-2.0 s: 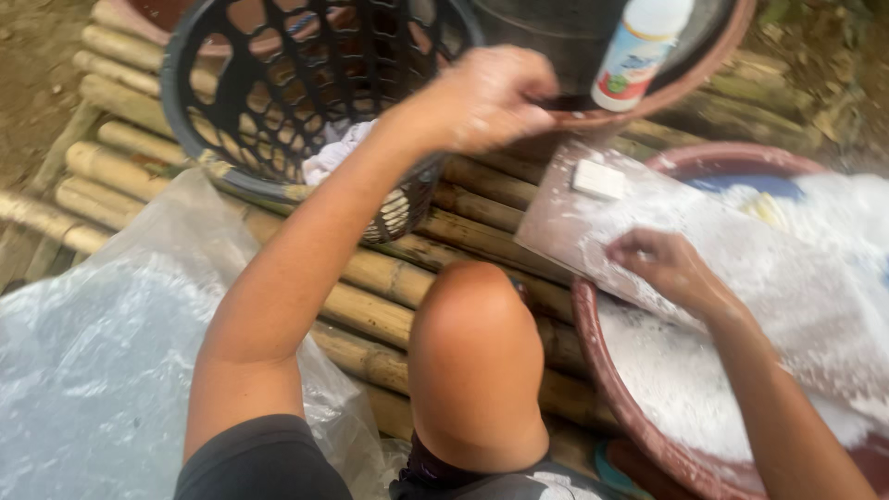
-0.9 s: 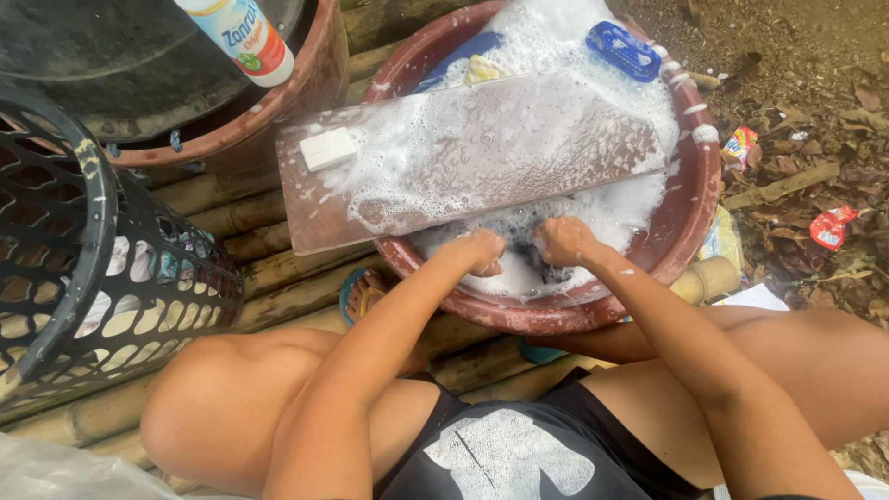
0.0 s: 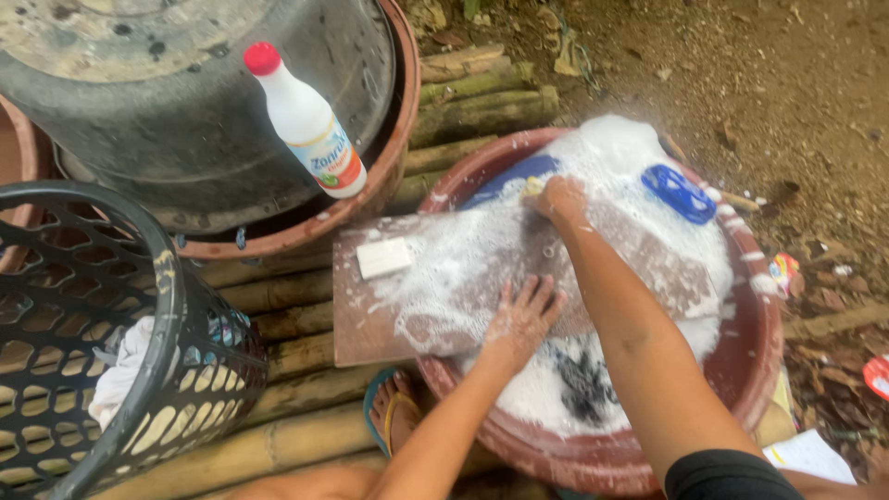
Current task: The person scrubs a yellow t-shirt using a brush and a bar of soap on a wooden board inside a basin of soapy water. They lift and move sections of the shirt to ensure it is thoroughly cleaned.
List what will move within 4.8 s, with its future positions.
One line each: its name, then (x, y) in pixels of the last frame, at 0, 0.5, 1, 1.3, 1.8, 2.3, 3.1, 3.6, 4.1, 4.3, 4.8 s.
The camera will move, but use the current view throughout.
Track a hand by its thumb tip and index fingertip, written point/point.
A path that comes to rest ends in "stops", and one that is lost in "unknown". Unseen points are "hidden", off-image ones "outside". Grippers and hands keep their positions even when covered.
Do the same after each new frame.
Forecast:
yellow t-shirt: (535, 190) (550, 168) (630, 275) (630, 336) (664, 377) (600, 331) (777, 347) (688, 356) (687, 359) (673, 346) (620, 282)
left hand: (522, 325)/(564, 290) (536, 329)/(566, 293) (606, 320)/(579, 259) (578, 283)/(578, 271) (634, 356)/(638, 350) (541, 367)/(545, 364) (773, 245)/(765, 199) (630, 365)/(624, 320) (647, 294)/(651, 302) (648, 281)/(660, 268) (564, 123)/(582, 122)
right hand: (526, 200)/(555, 181) (581, 142)/(576, 146) (659, 201)/(649, 201) (688, 291)/(674, 288) (701, 338)/(708, 332) (600, 364)/(592, 349) (632, 338)/(628, 318) (738, 328)/(720, 321) (689, 351)/(690, 334) (699, 328)/(692, 323) (659, 361)/(654, 346)

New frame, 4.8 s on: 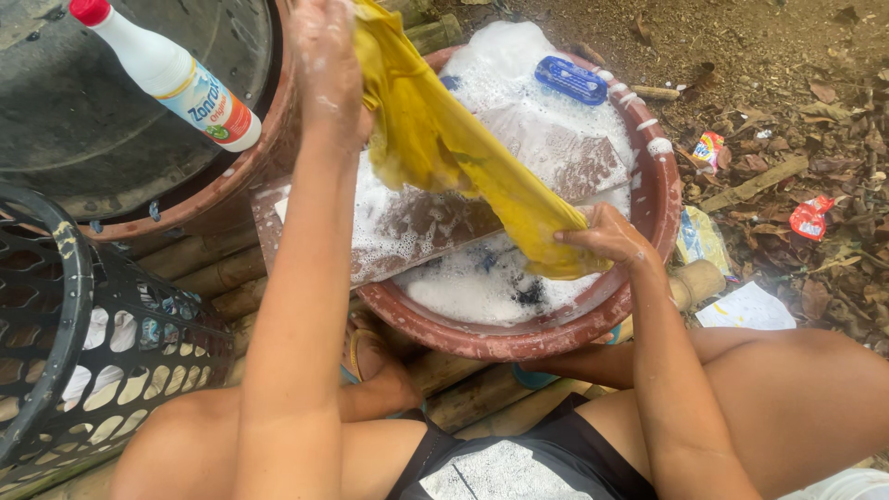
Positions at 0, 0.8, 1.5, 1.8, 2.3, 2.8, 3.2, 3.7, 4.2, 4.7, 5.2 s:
yellow t-shirt: (458, 153) (454, 179) (449, 179) (447, 180) (500, 204) (490, 215) (520, 208) (547, 206) (546, 227) (533, 226) (526, 224)
left hand: (352, 6)/(366, 1) (510, 196)/(518, 200) (498, 203)/(495, 216) (503, 208)/(514, 214) (396, 157)/(404, 173) (481, 179)/(484, 189) (482, 209)/(506, 184) (513, 208)/(530, 183) (499, 211)/(506, 194) (502, 207)/(511, 191) (512, 210)/(518, 206)
right hand: (557, 241)/(553, 229) (557, 203)/(539, 168) (511, 219)/(512, 215) (525, 206)/(524, 205) (618, 170)/(614, 171) (545, 191)/(547, 187) (565, 207)/(571, 181) (595, 191)/(603, 177) (604, 198)/(597, 182) (583, 199)/(573, 179) (573, 205)/(553, 198)

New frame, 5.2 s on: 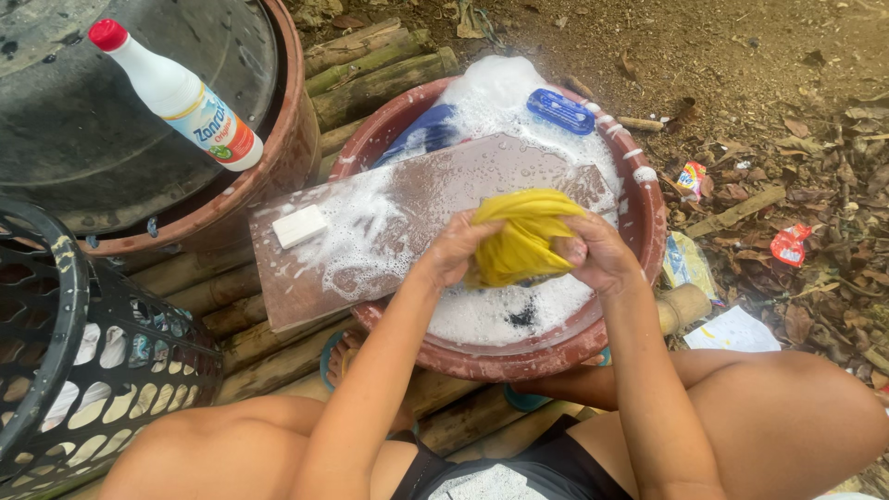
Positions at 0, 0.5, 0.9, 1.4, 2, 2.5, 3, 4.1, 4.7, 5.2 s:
yellow t-shirt: (522, 236) (503, 243) (568, 236) (502, 250) (515, 246) (508, 249) (506, 251) (450, 198) (466, 207) (453, 212)
white soap bar: (299, 225) (299, 225) (299, 225) (299, 225) (299, 225) (299, 225) (299, 225) (299, 225) (294, 229) (494, 308)
left hand: (509, 223)/(514, 219) (504, 218)/(520, 222) (462, 246)/(475, 234) (466, 233)/(469, 232) (461, 231)/(469, 230) (495, 236)/(502, 225) (489, 235)/(500, 236) (372, 218)/(403, 206) (414, 246)/(435, 240) (396, 235)/(427, 223)
right hand: (567, 218)/(548, 212) (519, 230)/(513, 225) (678, 167)/(681, 172) (517, 239)/(522, 234) (540, 233)/(539, 225) (538, 222)/(530, 212) (526, 228)/(517, 222) (481, 65)/(488, 59) (311, 242)/(293, 211) (493, 321)/(488, 307)

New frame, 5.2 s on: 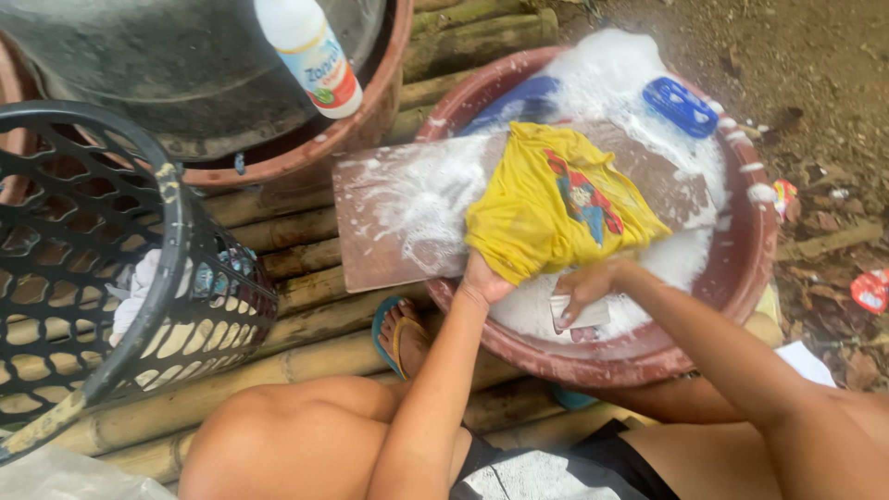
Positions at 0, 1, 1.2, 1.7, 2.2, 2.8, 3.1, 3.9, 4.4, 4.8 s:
yellow t-shirt: (556, 204) (613, 214) (611, 208) (602, 219) (589, 245) (617, 236) (600, 235) (569, 270) (624, 245) (636, 255)
white soap bar: (569, 311) (574, 264) (643, 215) (624, 251) (605, 288) hidden hidden (390, 212) stops
left hand: (486, 218)/(522, 210) (587, 236)/(601, 207) (600, 247)/(615, 219) (568, 200)/(610, 196) (584, 229)/(593, 232) (607, 238)/(620, 237) (591, 243)/(608, 240) (560, 272)/(558, 260) (628, 275)/(638, 260) (582, 230)/(598, 239)
right hand: (568, 325)/(559, 307) (601, 260)/(618, 217) (644, 208)/(660, 175) (646, 205)/(633, 195) (597, 287)/(613, 262) (580, 271)/(597, 248) (613, 240)/(625, 228) (408, 191)/(406, 178) (616, 273)/(619, 244) (697, 238)/(687, 220)

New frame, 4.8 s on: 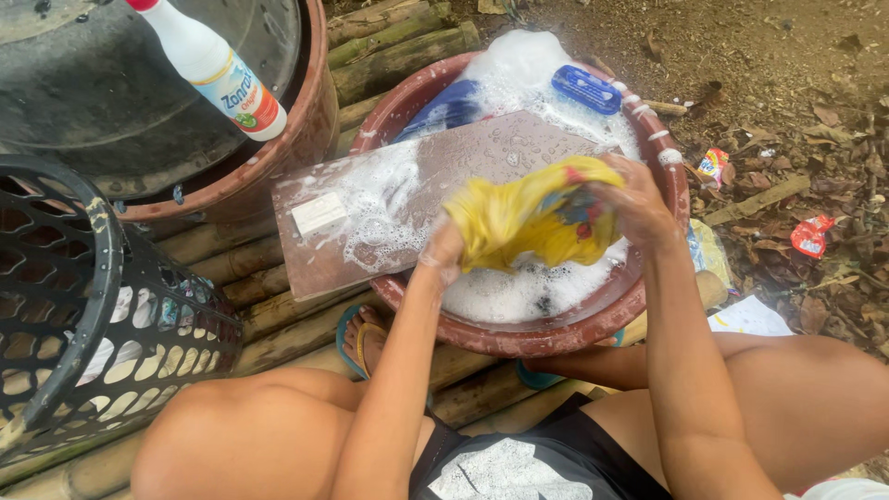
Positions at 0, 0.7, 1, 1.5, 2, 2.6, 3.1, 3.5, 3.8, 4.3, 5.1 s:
yellow t-shirt: (535, 217) (492, 231) (505, 241) (579, 227) (551, 222) (598, 194) (517, 203) (522, 194) (522, 187) (504, 201) (526, 180)
blue scrub brush: (586, 90) (586, 90) (586, 90) (586, 90) (586, 90) (586, 90) (572, 108) (484, 189) (462, 228) (530, 154) (478, 175)
left hand: (484, 200)/(504, 208) (497, 197)/(510, 189) (526, 213)/(523, 209) (511, 240)/(511, 216) (516, 151)/(535, 125) (523, 260)/(514, 229) (432, 214)/(426, 224) (432, 218)/(422, 223) (430, 223)/(423, 222) (432, 225)/(423, 224) (440, 216)/(426, 230)
right hand: (581, 192)/(572, 179) (531, 223)/(540, 217) (554, 221)/(565, 215) (667, 200)/(678, 213) (622, 253)/(630, 234) (678, 115)/(688, 95) (571, 121)/(595, 84) (502, 188)/(500, 172) (482, 223)/(481, 200) (510, 185)/(515, 161) (478, 195)/(471, 168)

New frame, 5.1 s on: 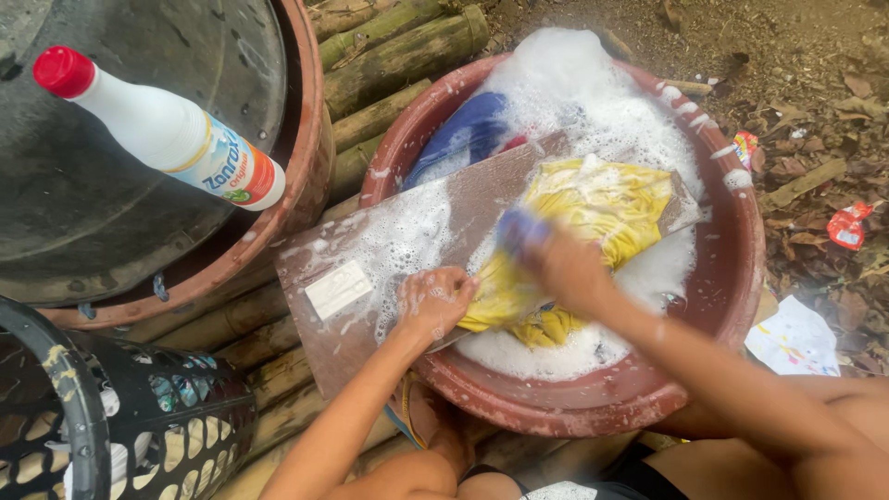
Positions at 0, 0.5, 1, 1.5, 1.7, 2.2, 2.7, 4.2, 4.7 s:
yellow t-shirt: (583, 236) (580, 245) (557, 260) (568, 271) (584, 281) (669, 318) (572, 232) (571, 246) (549, 259)
blue scrub brush: (524, 233) (522, 241) (614, 150) (645, 190) (577, 262) outside (497, 255) (499, 290) (558, 206)
left hand: (478, 284)/(460, 298) (467, 291)/(458, 295) (467, 295)/(456, 304) (496, 294)/(485, 288) (543, 287)/(530, 284) (535, 290)/(540, 288) (464, 261)/(455, 261) (467, 284)/(458, 283) (464, 286)/(456, 285)
right hand: (524, 256)/(514, 226) (526, 251)/(521, 217) (581, 178)/(581, 163) (627, 180)/(639, 145) (585, 256)/(553, 205) outside (507, 277)/(489, 247) (501, 330)/(489, 292) (552, 232)/(545, 201)

